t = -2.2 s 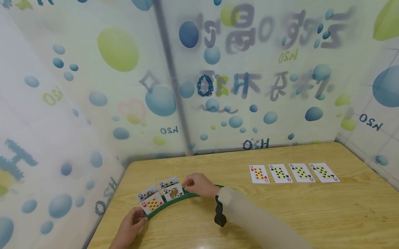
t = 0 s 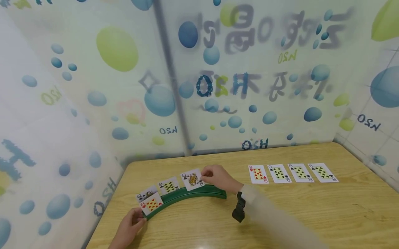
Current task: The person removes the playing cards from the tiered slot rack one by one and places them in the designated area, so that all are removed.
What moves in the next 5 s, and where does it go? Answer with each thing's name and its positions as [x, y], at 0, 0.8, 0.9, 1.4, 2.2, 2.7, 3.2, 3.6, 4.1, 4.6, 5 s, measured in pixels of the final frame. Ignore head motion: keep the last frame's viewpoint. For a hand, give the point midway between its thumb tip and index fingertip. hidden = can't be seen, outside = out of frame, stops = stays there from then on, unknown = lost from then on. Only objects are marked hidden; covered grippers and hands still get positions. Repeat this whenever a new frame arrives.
queen of clubs card: [193, 179] [236, 168] [242, 170] [259, 181] [267, 197] [268, 202] [267, 203] [265, 199] stops
right hand: [198, 179] [240, 168] [245, 170] [261, 180] [269, 195] [270, 197] [270, 198] [260, 192] [230, 187] [202, 185] [188, 184]

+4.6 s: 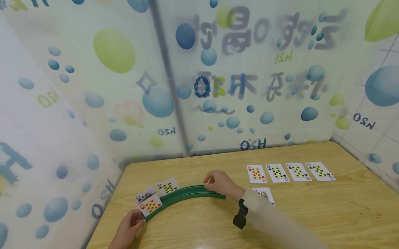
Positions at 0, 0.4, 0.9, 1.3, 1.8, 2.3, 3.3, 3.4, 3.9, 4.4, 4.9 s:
ten of spades card: [168, 187] [168, 187] [168, 187] [168, 187] [168, 187] [171, 184] [191, 170] [195, 170] [220, 168] [252, 166] [275, 172]
right hand: [201, 185] [186, 185] [175, 188] [175, 191] [174, 190] [177, 188] [198, 176] [202, 176] [226, 174] [259, 173] [282, 178]

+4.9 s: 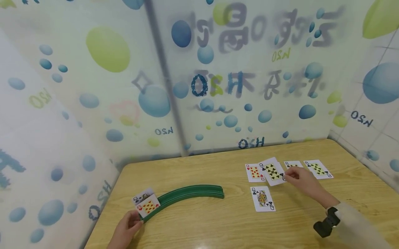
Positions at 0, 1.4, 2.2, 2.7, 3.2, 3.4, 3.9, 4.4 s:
ten of spades card: [273, 172] [288, 197] stops
right hand: [280, 177] [295, 201] [296, 201] [290, 195] [260, 189] [247, 188] [213, 188] [183, 191]

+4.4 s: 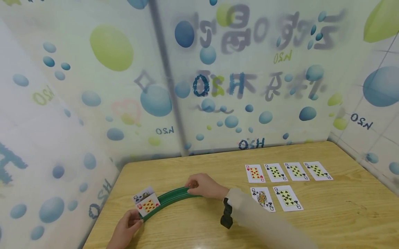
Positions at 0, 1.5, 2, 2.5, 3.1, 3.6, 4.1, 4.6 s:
ten of hearts card: [148, 205] [148, 205] [149, 206] [150, 206] [153, 203] [169, 190] [197, 173] [225, 164]
right hand: [184, 190] [154, 204] [155, 203] [155, 203] [157, 200] [174, 189] [202, 173] [229, 165]

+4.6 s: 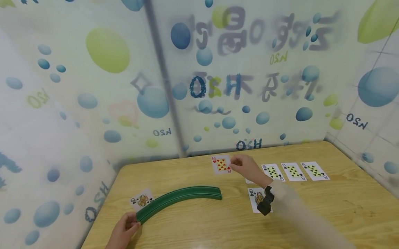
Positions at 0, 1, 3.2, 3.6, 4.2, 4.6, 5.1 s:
ten of hearts card: [222, 165] [280, 164] hidden [309, 199] stops
right hand: [226, 166] [285, 164] unknown

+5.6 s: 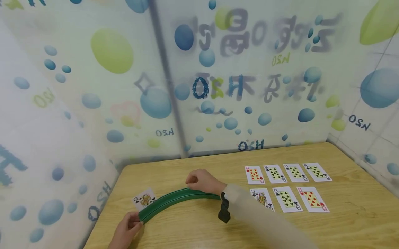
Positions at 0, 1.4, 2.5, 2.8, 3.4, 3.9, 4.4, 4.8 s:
queen of spades card: [145, 200] [145, 200] [146, 201] [149, 195] [167, 181] [192, 168] [223, 157] [247, 153]
right hand: [183, 185] [151, 200] [152, 199] [157, 197] [173, 184] [196, 173] [227, 163] [251, 160]

